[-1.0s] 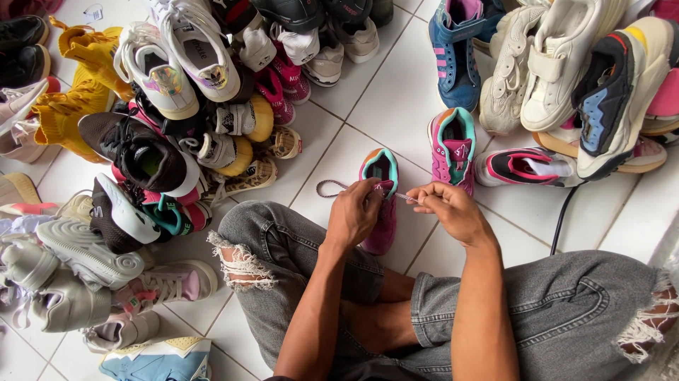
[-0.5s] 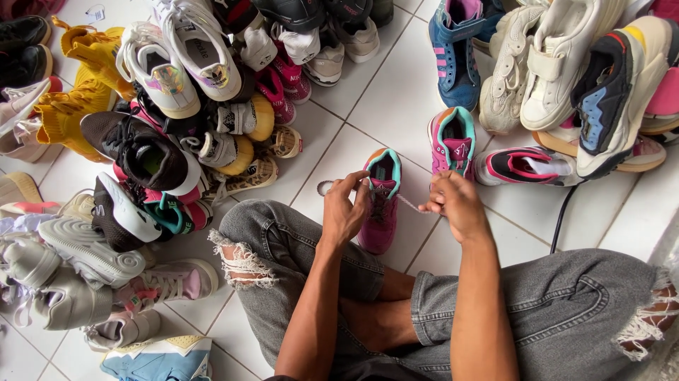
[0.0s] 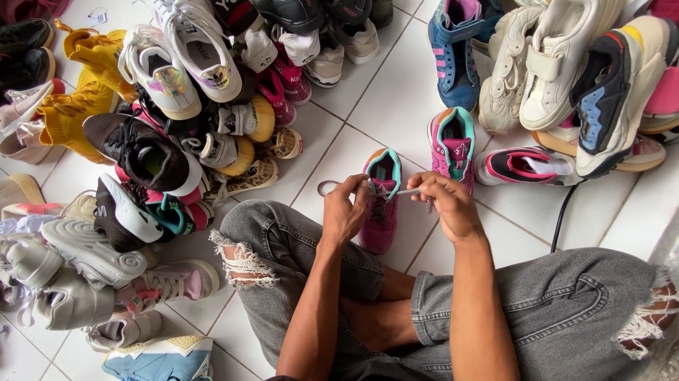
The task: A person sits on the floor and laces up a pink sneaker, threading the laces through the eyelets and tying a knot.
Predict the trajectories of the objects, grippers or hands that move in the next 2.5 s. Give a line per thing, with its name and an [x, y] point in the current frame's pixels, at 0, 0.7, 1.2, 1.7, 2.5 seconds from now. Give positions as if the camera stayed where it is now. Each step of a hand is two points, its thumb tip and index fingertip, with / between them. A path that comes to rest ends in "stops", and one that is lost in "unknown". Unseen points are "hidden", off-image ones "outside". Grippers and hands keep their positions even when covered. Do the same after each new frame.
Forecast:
pink sneaker with teal lining and laces: [380, 202] [402, 202] [382, 201] [384, 205] [399, 188]
left hand: [365, 184]/[370, 177] [391, 192]/[392, 188] [393, 190]/[395, 189] [382, 225]/[378, 229] [385, 199]/[385, 178]
right hand: [422, 187]/[423, 200] [419, 205]/[420, 211] [393, 225]/[397, 238] [413, 179]/[410, 195] [401, 208]/[411, 191]

